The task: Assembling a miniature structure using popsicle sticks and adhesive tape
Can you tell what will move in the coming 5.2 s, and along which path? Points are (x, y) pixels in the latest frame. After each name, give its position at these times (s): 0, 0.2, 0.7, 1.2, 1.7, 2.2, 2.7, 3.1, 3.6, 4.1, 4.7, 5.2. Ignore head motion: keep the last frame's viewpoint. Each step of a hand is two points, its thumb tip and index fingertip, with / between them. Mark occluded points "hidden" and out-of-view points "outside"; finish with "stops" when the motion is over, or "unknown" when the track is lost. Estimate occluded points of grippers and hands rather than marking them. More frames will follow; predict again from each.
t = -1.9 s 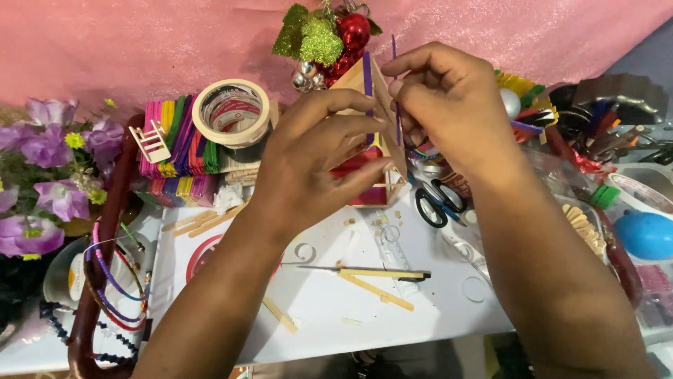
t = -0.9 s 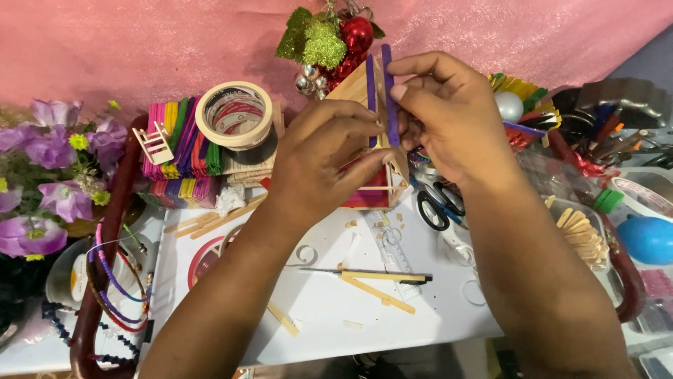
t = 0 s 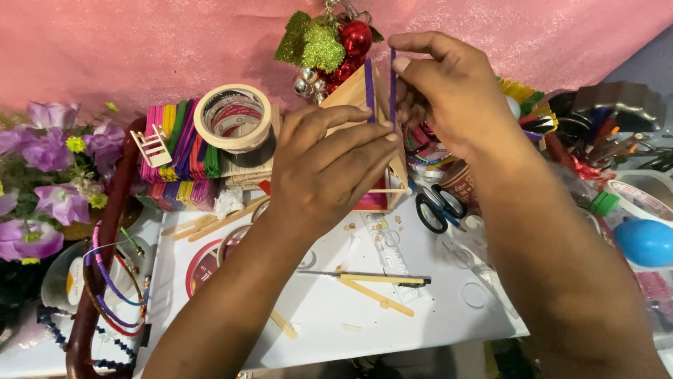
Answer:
purple popsicle stick: (393, 95) (397, 101) (386, 104) (380, 105) (377, 104) stops
left hand: (399, 143)/(395, 140) (405, 152)/(397, 137) (395, 153)/(375, 132) (389, 154)/(374, 129) (384, 154)/(370, 134) (383, 155)/(379, 132) (381, 153)/(377, 133) (378, 153)/(375, 133) (378, 154)/(377, 132) (377, 153)/(376, 132) (377, 154)/(378, 133) (372, 156)/(381, 132)
right hand: (395, 63)/(388, 48) (401, 56)/(395, 49) (384, 64)/(380, 54) (380, 67)/(376, 56) (379, 67)/(376, 55) (377, 65)/(372, 57) (375, 65)/(371, 56) stops

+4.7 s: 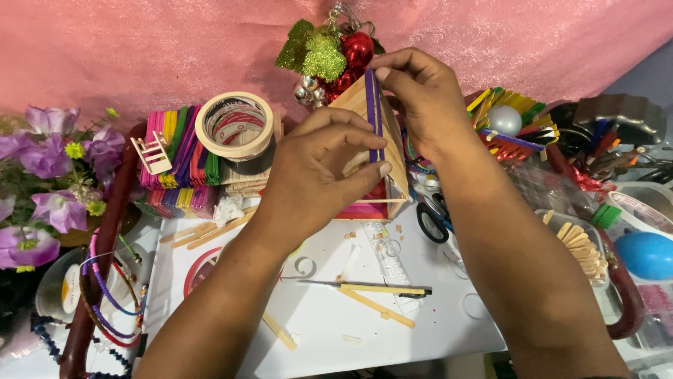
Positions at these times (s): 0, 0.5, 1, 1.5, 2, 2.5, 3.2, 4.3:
left hand: (383, 165)/(384, 145) (378, 167)/(387, 144) (369, 176)/(397, 151) (373, 161)/(391, 162) (373, 163)/(388, 163) (370, 164)/(383, 162) (374, 169)/(387, 149) (360, 120)/(370, 70)
right hand: (378, 73)/(374, 67) (377, 73)/(374, 65) (378, 74)/(373, 66) (378, 73)/(374, 65) (375, 75)/(368, 66) (376, 81)/(362, 71) (380, 79)/(360, 65) (380, 107)/(376, 67)

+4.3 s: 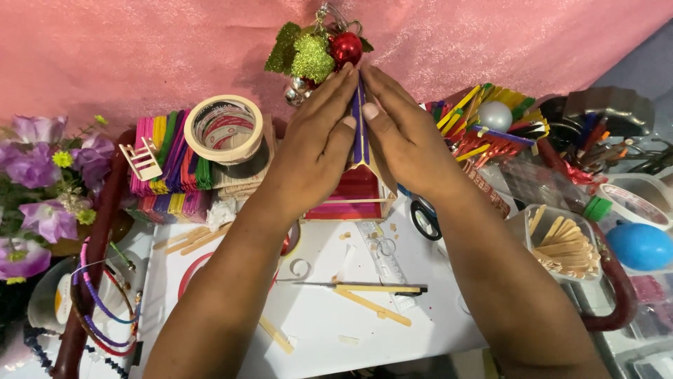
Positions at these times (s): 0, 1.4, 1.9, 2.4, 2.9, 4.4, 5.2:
yellow popsicle stick: hidden hidden (446, 68) (374, 116) (364, 109) (365, 117) (366, 121)
left hand: (348, 120)/(357, 69) (297, 188)/(293, 150) (310, 171)/(311, 145) (390, 164)/(391, 145) (376, 161)/(377, 152) (373, 160)/(374, 150) (370, 167)/(372, 153)
right hand: (367, 107)/(363, 67) (461, 112)/(453, 103) (452, 41)/(429, 37) (376, 98)/(359, 91) (382, 74)/(367, 63) (365, 75)/(356, 69) (359, 81)/(354, 70)

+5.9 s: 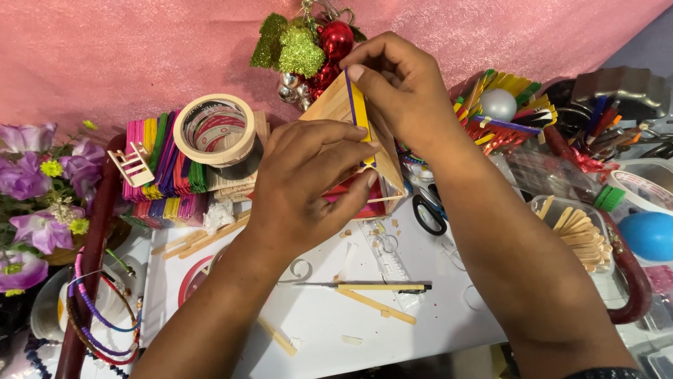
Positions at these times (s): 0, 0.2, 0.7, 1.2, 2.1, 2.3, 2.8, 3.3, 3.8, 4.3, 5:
purple popsicle stick: (365, 115) (365, 115) (365, 115) (365, 115) (365, 115) (365, 115) (365, 115) (365, 115) (365, 115) (367, 130) (369, 131)
yellow popsicle stick: (362, 117) (360, 115) (360, 111) (360, 111) (360, 104) (362, 95) (436, 100) (482, 103) stops
left hand: (372, 167)/(376, 149) (369, 165)/(374, 152) (316, 151)/(321, 99) (291, 155)/(278, 115) (302, 157)/(286, 120) (307, 160)/(294, 120) (304, 159)/(287, 112) (372, 176)/(387, 172) (291, 166)/(281, 125) (294, 154)/(293, 127) (292, 149)/(298, 127)
right hand: (352, 70)/(346, 63) (349, 71)/(347, 64) (397, 66)/(382, 56) (403, 139)/(394, 109) (364, 174)/(346, 152) (389, 155)/(376, 133) (523, 91)/(521, 78) (467, 129)/(473, 107) (411, 153)/(402, 125) (404, 149)/(387, 124) (404, 148)/(394, 121)

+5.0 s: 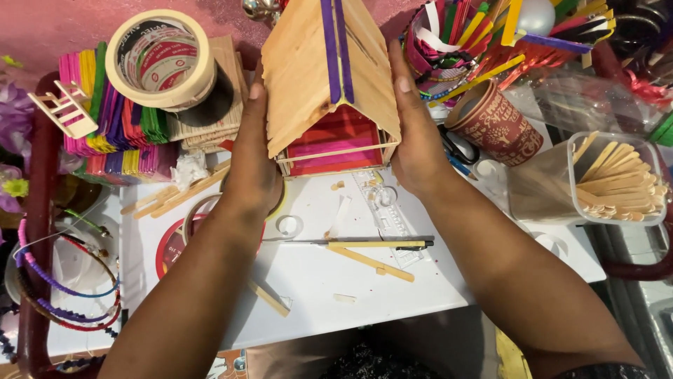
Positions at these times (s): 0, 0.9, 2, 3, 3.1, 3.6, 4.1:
popsicle stick house: (331, 89) (327, 84) (331, 89) (347, 122) (343, 123) (364, 114) (359, 106)
purple popsicle stick: (344, 44) (352, 45) (399, 31) hidden hidden hidden hidden
left hand: (256, 84)/(269, 55) (269, 91)/(265, 49) (242, 100)/(237, 45) (291, 162)/(288, 111) (291, 165)/(286, 115) (294, 160)/(292, 119) (285, 148)/(284, 109)
right hand: (406, 78)/(394, 42) (408, 77)/(394, 34) (436, 70)/(388, 62) (438, 70)/(357, 88) (440, 73)/(366, 81) (459, 56)/(377, 87) (458, 58)/(404, 73)

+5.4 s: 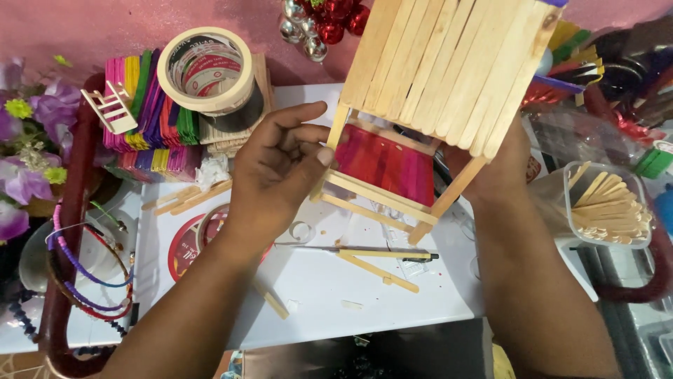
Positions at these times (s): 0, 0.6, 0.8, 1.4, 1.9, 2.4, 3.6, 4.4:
popsicle stick house: (426, 105) (407, 110) (385, 116) (362, 123) (357, 127) (375, 124) (365, 121) (362, 117)
plain wooden popsicle stick: hidden hidden hidden hidden hidden (634, 171) (375, 199) (357, 188)
left hand: (327, 153)/(318, 111) (325, 183)/(318, 167) (308, 190)/(315, 164) (306, 194)/(305, 186) (311, 193)/(303, 189) (322, 183)/(321, 179) (325, 176)/(320, 166) (328, 179)/(324, 161)
right hand: (497, 80)/(442, 83) (443, 58)/(407, 65) (424, 66)/(395, 70) (650, 136)/(633, 119) (608, 183)/(597, 166) (625, 175)/(617, 174) (390, 222)/(375, 202) (365, 208)/(360, 177)

